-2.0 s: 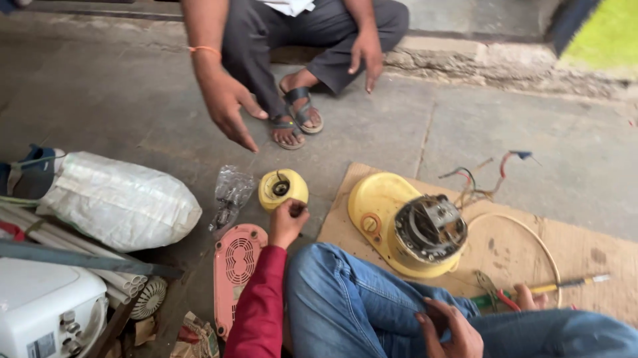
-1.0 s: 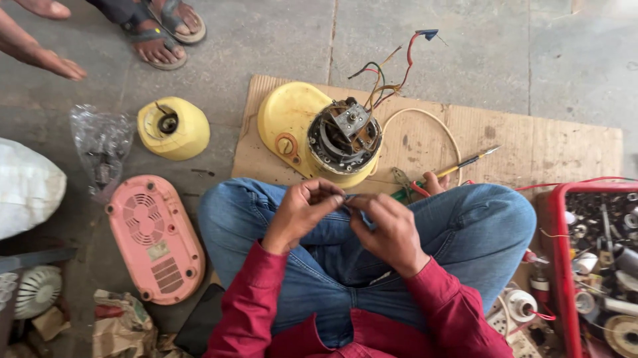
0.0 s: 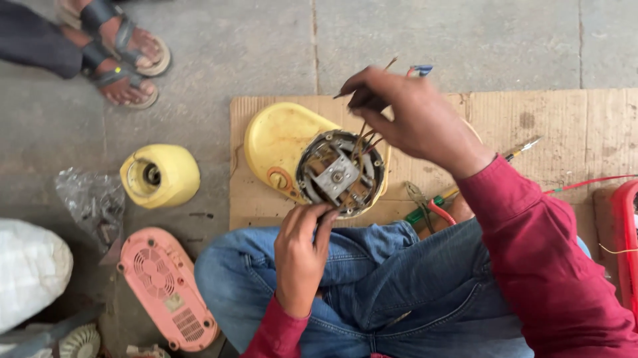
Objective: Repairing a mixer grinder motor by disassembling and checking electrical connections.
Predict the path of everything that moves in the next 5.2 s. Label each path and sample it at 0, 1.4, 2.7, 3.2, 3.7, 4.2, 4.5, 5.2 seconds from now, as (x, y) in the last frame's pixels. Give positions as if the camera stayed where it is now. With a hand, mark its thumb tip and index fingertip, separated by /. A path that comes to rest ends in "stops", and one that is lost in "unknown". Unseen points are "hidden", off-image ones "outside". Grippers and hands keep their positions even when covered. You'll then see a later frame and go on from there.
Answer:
right hand: (362, 111)/(350, 89) (341, 146)/(336, 136) (340, 134)/(336, 120) (427, 135)/(430, 122) (375, 156)/(361, 141) (365, 154)/(360, 144) (369, 154)/(359, 141) (369, 152)/(365, 139)

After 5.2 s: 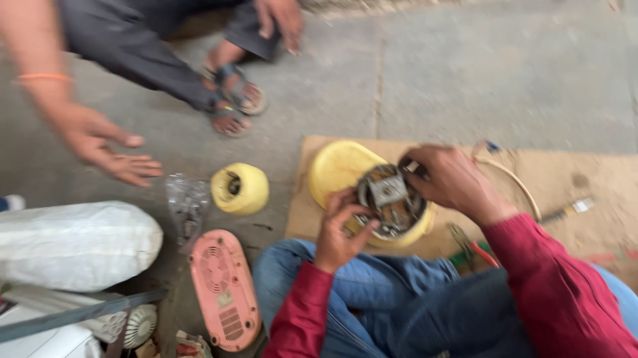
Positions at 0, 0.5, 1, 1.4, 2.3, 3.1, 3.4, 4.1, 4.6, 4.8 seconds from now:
green-handled screwdriver: (543, 220) (543, 220) (543, 220) (510, 221) (474, 236) (461, 176) (458, 166) (440, 167) (404, 153) (397, 156)
mixer motor with loose wires: (391, 197) (400, 197) (381, 191) (375, 187) (370, 190) stops
left hand: (377, 223)/(369, 214) (385, 223)/(380, 212) (370, 216)/(366, 204) (367, 213)/(361, 201) (363, 217)/(355, 201) stops
right hand: (410, 175)/(408, 165) (422, 171)/(422, 159) (461, 235)/(452, 225) (445, 231)/(449, 234) (468, 252)/(447, 245) (462, 194)/(466, 192) (451, 182)/(464, 175) (426, 179)/(436, 178) (377, 176)/(381, 145) (359, 172)/(370, 140)

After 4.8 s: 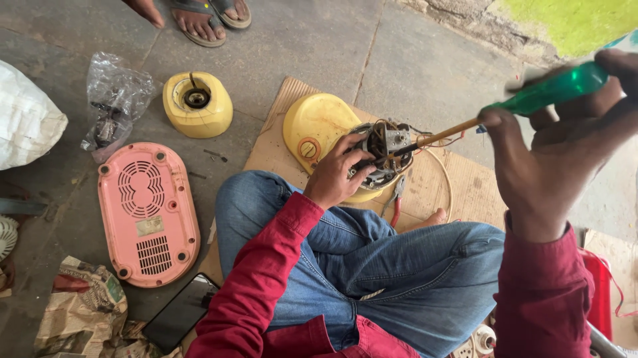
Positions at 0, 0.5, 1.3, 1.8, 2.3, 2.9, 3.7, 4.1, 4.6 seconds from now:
green-handled screwdriver: (488, 116) (488, 105) (488, 110) (496, 110) (484, 118) (478, 114) (470, 111) (490, 99) (466, 109)
left hand: (374, 169)/(371, 158) (371, 170)/(368, 158) (379, 177)/(375, 164) (378, 174)/(376, 164) (378, 175)/(375, 164) (378, 175)/(375, 164) (378, 174)/(375, 165) (388, 174)/(384, 161) (375, 173)/(373, 164)
right hand: (488, 115)/(597, 77) (501, 108)/(581, 69) (498, 109)/(590, 59) (493, 103)/(614, 61) (504, 104)/(582, 37) (486, 115)/(570, 39) (484, 106)/(561, 35) (490, 97)/(540, 45) (479, 110)/(552, 36)

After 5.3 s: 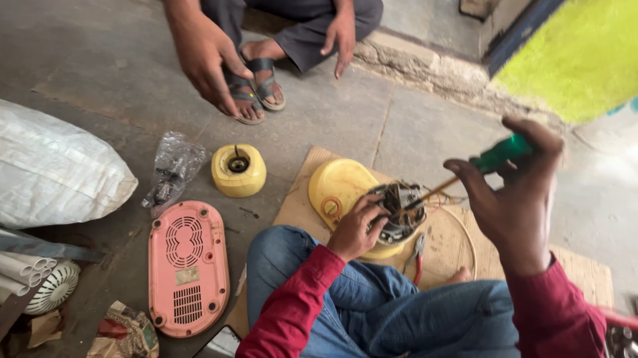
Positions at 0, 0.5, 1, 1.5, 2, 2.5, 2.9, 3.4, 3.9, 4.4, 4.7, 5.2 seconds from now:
green-handled screwdriver: (466, 172) (467, 171) (551, 163) (553, 158) (539, 157) (527, 153) (530, 148) (507, 151) (510, 145) (507, 150) (503, 152) (508, 150)
mixer motor with loose wires: (400, 208) (400, 206) (406, 206) (423, 216) (422, 217) (417, 217) (405, 224) (400, 228) stops
left hand: (386, 221)/(385, 214) (379, 217)/(385, 212) (380, 196)/(376, 178) (429, 186)/(437, 181) (428, 189)/(437, 186) (421, 189)/(432, 186) (417, 195)/(421, 187) (416, 197)/(415, 193) stops
right hand: (455, 165)/(520, 124) (461, 171)/(507, 131) (566, 169)/(584, 158) (560, 160)/(591, 154) (520, 157)/(577, 137) (514, 153)/(567, 128) (517, 134)/(578, 103) (500, 136)/(548, 93) (515, 132)/(558, 83) (519, 143)/(569, 94) (515, 144)/(560, 97) (517, 144)/(575, 100)

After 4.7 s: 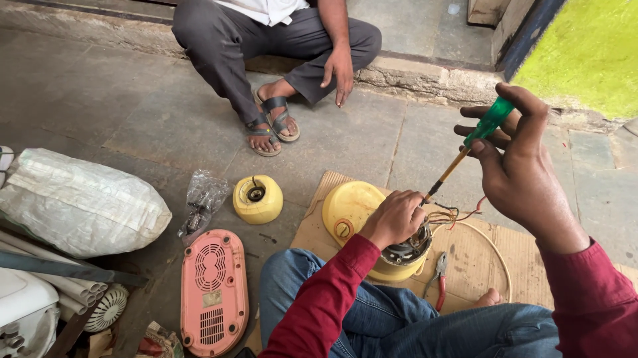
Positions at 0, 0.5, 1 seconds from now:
left hand: (421, 207)/(421, 206) (419, 207)/(420, 202) (417, 201)/(419, 192)
right hand: (480, 141)/(500, 91) (484, 140)/(518, 91) (485, 138)/(519, 91)

